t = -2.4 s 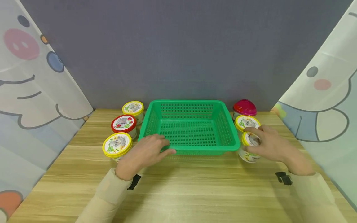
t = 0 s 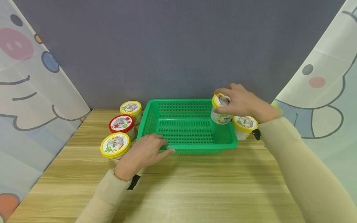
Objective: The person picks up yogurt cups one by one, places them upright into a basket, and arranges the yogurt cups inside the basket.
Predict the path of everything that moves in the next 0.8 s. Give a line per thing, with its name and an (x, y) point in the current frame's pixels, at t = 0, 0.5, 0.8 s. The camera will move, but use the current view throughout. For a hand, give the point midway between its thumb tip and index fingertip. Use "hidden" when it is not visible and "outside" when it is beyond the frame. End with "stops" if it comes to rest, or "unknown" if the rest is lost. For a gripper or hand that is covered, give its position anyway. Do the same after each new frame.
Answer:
yogurt cup with yellow-rimmed lid: (223, 109) (215, 108) (211, 108)
right hand: (215, 102) (207, 101) (204, 101)

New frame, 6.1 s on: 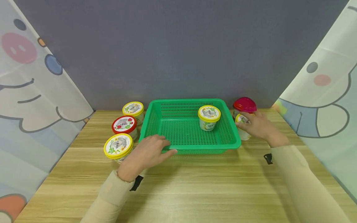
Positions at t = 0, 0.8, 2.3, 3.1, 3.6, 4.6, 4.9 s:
yogurt cup with yellow-rimmed lid: (245, 127) (246, 128) (248, 131) (250, 125) (250, 120) (233, 115) (226, 116)
right hand: (240, 117) (239, 121) (241, 126) (242, 117) (244, 110) (226, 105) (219, 107)

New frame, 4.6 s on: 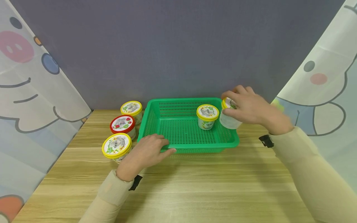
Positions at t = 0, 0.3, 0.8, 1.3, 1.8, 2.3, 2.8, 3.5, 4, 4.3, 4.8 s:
yogurt cup with yellow-rimmed lid: (231, 114) (225, 115) (214, 121) (212, 128) (211, 132) stops
right hand: (225, 105) (218, 107) (207, 115) (204, 123) (202, 130) (201, 133) (200, 136) (199, 134) (198, 125) unknown

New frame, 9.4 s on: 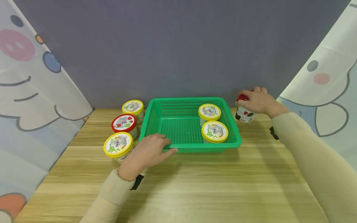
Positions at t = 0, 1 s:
yogurt cup with magenta domed lid: (246, 108) (240, 99)
right hand: (241, 97) (233, 87)

